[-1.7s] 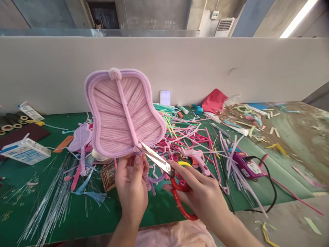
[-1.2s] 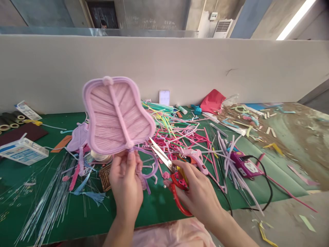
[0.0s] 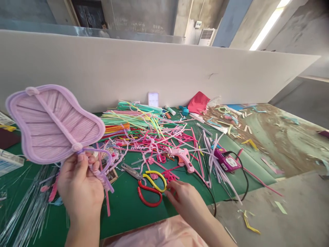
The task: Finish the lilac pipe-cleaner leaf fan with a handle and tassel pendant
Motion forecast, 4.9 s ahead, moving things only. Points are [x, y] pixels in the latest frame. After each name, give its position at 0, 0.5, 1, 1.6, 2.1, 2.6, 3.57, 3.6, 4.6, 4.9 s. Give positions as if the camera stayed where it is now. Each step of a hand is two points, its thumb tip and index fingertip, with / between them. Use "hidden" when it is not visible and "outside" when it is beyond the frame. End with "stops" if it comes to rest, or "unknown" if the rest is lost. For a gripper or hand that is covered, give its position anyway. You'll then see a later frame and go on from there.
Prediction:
lilac pipe-cleaner leaf fan: [57, 126] [77, 134] [87, 135] [89, 130] [74, 132] [81, 135] [75, 139] [74, 139] [75, 142] [75, 143]
red and yellow handled scissors: [145, 183] [143, 177] [135, 178] stops
red and yellow handled scissors: hidden hidden hidden hidden hidden hidden [148, 109] [149, 109] [130, 141] [136, 143]
pink hot glue gun: [182, 156] [182, 156] [182, 156] [191, 142] [180, 138] [177, 140] stops
left hand: [91, 153]/[86, 156] [91, 159]/[88, 159] [95, 160]/[93, 159] [105, 158]/[97, 156] [96, 156]/[89, 158] [97, 157]/[91, 159] [94, 157]/[90, 161] [94, 156]/[89, 161] [94, 159]/[90, 163] [93, 159]/[89, 164]
right hand: [168, 189]/[167, 191] [150, 183]/[149, 181] [154, 190]/[152, 190] [191, 151]/[195, 155] [175, 148]/[177, 148] [119, 146]/[119, 140] [154, 113]/[161, 112] [155, 114]/[163, 113] [139, 137]/[135, 140] [147, 153]/[141, 148]

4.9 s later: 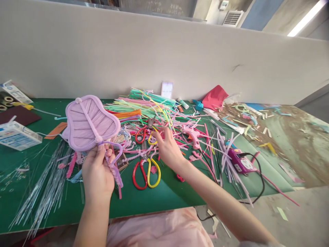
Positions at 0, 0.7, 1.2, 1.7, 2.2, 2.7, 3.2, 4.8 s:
lilac pipe-cleaner leaf fan: [91, 126] [96, 125] [104, 124] [108, 123] [114, 123] [131, 119] [141, 120] [81, 75]
red and yellow handled scissors: [145, 167] [170, 170] [172, 178] [175, 171] [175, 177] [172, 178] [180, 170] [207, 200]
left hand: [109, 144]/[105, 148] [112, 144]/[108, 148] [120, 144]/[114, 147] [124, 144]/[118, 147] [128, 144]/[122, 148] [142, 146]/[138, 147] [146, 146]/[144, 152] [123, 131]/[122, 129]
right hand: [159, 144]/[152, 139] [179, 190]/[166, 169] [187, 181]/[157, 176] [167, 172]/[161, 173] [165, 190]/[164, 185] [174, 183]/[160, 181] [166, 178]/[174, 151] [200, 187]/[187, 203]

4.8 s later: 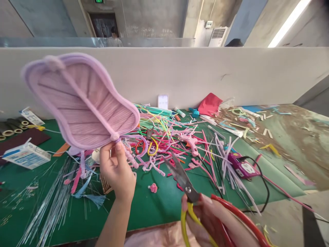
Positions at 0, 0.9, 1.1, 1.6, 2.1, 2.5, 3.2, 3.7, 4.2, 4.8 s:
lilac pipe-cleaner leaf fan: [85, 104] [142, 112] [144, 115] [140, 112] [147, 118] [148, 119] [132, 119] [132, 122] [147, 125] [164, 122]
red and yellow handled scissors: [198, 204] [172, 172] [169, 170] [167, 165] [169, 165] [165, 164] [158, 181] [160, 193] stops
left hand: [119, 144]/[119, 143] [140, 146]/[139, 144] [141, 146]/[140, 146] [138, 143]/[137, 142] [144, 143]/[140, 141] [143, 141]/[142, 141] [141, 140]/[136, 144] [145, 150]/[141, 150] [152, 152]/[149, 153] [158, 153]/[154, 158]
right hand: [191, 192]/[183, 211] [164, 143]/[146, 167] [166, 139]/[144, 166] [162, 138]/[143, 166] [160, 138]/[142, 163] [156, 137]/[142, 162] [149, 174]/[158, 166] [152, 170]/[151, 168] [149, 153]/[150, 151] [156, 154]/[156, 155]

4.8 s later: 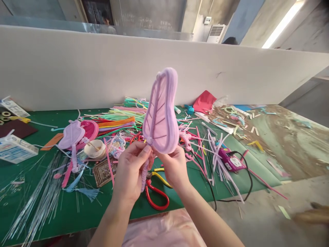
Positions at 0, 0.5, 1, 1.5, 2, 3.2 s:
lilac pipe-cleaner leaf fan: [160, 115] [161, 115] [153, 111] [148, 109] [150, 114] [148, 118]
left hand: [154, 146]/[150, 151] [156, 146]/[153, 150] [150, 143]/[148, 146] [151, 141]/[145, 144] [148, 143]/[142, 140] [156, 157]/[156, 158]
right hand: [152, 147]/[152, 148] [154, 143]/[155, 146] [155, 151]/[150, 145] [154, 152]/[146, 139] [150, 135]/[147, 138] [151, 135]/[149, 143]

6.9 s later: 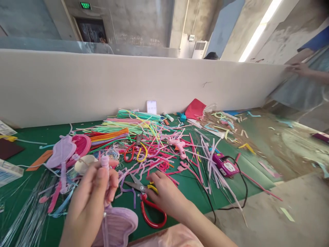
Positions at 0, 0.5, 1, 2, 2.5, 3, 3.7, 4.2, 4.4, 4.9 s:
lilac pipe-cleaner leaf fan: [113, 223] [94, 227] [73, 204] [107, 206] [102, 216] [94, 228] [103, 216] [103, 216] [103, 216] [96, 222]
red and yellow handled scissors: [147, 196] [152, 202] stops
red and yellow handled scissors: [136, 150] [138, 146] [167, 184] [182, 167] [167, 190] [157, 189] [153, 173] [152, 175] [151, 174] [158, 187]
left hand: [108, 164]/[116, 165] [109, 172]/[113, 174] [133, 167]/[133, 174] [152, 180]/[157, 172] [152, 177]/[153, 176] [144, 175]/[143, 178] [196, 224]/[183, 193] [180, 196]/[178, 195] [182, 197]/[181, 194] [142, 175]/[139, 170]
right hand: [145, 187]/[144, 178] [135, 146]/[138, 141] [173, 209]/[163, 186] [175, 199]/[159, 182] [158, 194]/[161, 188] [155, 190]/[159, 201] unknown

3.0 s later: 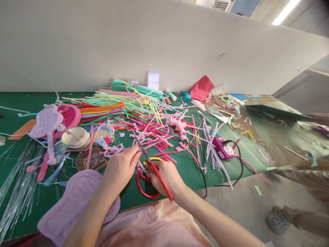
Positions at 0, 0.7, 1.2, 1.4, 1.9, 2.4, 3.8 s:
lilac pipe-cleaner leaf fan: [78, 204] [81, 200] [81, 200] [81, 200] [79, 200] [78, 202] [93, 182]
red and yellow handled scissors: [154, 169] [151, 152] [149, 154] [149, 152] [156, 168] [162, 174] [159, 166]
left hand: [139, 153]/[138, 155] [191, 202]/[179, 172] [176, 175]/[174, 173] [179, 176]/[176, 173] [136, 153]/[134, 147] [140, 155]/[144, 156] [148, 152]/[146, 145]

